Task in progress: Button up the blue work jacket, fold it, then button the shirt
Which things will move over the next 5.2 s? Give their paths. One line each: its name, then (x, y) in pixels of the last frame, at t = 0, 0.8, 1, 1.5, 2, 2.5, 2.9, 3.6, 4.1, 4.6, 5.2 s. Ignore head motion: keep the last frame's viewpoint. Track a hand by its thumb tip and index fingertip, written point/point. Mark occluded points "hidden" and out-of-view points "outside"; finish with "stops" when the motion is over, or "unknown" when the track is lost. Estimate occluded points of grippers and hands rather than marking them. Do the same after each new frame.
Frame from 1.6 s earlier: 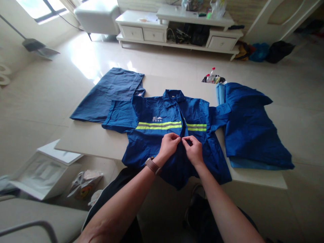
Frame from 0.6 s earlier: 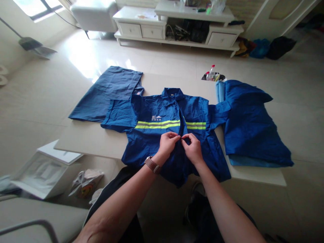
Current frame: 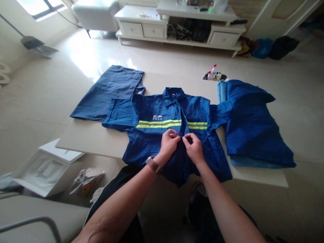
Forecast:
left hand: (181, 137)/(178, 135) (182, 140)/(179, 135) (182, 140)/(178, 135) (179, 144)/(178, 136) (182, 143)/(178, 135) (181, 142)/(178, 136) (181, 143)/(177, 136) (179, 141)/(179, 133) (180, 141)/(180, 137) (181, 140)/(179, 141) (177, 143)/(181, 137)

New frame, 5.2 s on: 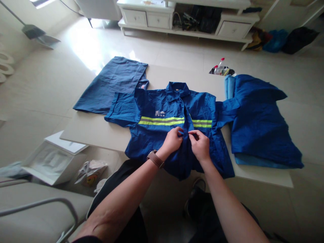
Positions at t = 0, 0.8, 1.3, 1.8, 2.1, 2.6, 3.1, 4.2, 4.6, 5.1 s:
blue work jacket with reflective stripe: (182, 129) (182, 129) (182, 129) (181, 128) (182, 129) (182, 129) (181, 129) (179, 142) stops
left hand: (180, 139)/(184, 133) (181, 135)/(185, 136) (182, 136)/(185, 137) (186, 134)/(185, 135) (185, 134)/(184, 134) (185, 135)/(184, 135) (185, 133)/(183, 134) (180, 159)/(180, 158) (177, 137)/(179, 134) (178, 134)/(180, 134)

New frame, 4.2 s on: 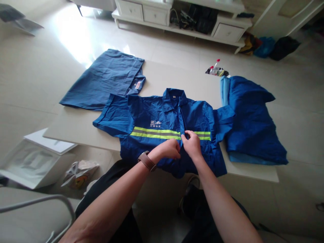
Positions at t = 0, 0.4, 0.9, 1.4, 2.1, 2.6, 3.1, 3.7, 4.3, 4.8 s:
left hand: (177, 158)/(177, 157) (175, 136)/(176, 132) (175, 132)/(177, 133) (177, 131)/(181, 132) (179, 131)/(182, 131) (181, 129)/(180, 130) (181, 130)/(180, 132) (181, 130)/(181, 132) (181, 133)/(180, 128) (178, 135)/(181, 131)

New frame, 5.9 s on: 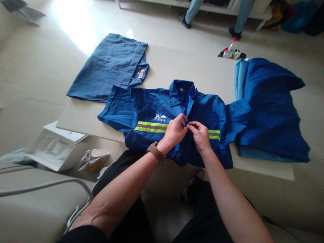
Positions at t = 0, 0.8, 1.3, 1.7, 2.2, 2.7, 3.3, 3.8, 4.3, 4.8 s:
blue work jacket with reflective stripe: (182, 135) (177, 137) (177, 138) (175, 140) (175, 140) (175, 139) (176, 139) (176, 113) (174, 117) (173, 118)
left hand: (184, 128)/(188, 123) (176, 131)/(177, 126) (173, 138)/(178, 123) (173, 139)/(177, 130) (173, 140)/(177, 129) (174, 140)/(178, 130) (175, 138)/(176, 130) (173, 134)/(171, 118) (168, 139)/(170, 127) (166, 142)/(170, 129)
right hand: (187, 125)/(187, 124) (179, 133)/(179, 125) (188, 133)/(185, 126) (178, 147)/(180, 142) (187, 130)/(188, 129) (191, 103)/(187, 102) (188, 105)/(182, 105) (192, 63)/(191, 50) (183, 129)/(183, 130) (177, 164)/(180, 162)

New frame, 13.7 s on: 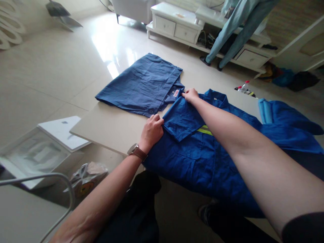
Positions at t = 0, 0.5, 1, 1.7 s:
blue work jacket with reflective stripe: (209, 144) (213, 145) (211, 144) (215, 146)
left hand: (160, 125)/(165, 126) (170, 130)/(176, 122) (172, 129)/(175, 122) (172, 129)/(175, 122)
right hand: (181, 94)/(184, 95) (277, 112)/(277, 112) unknown

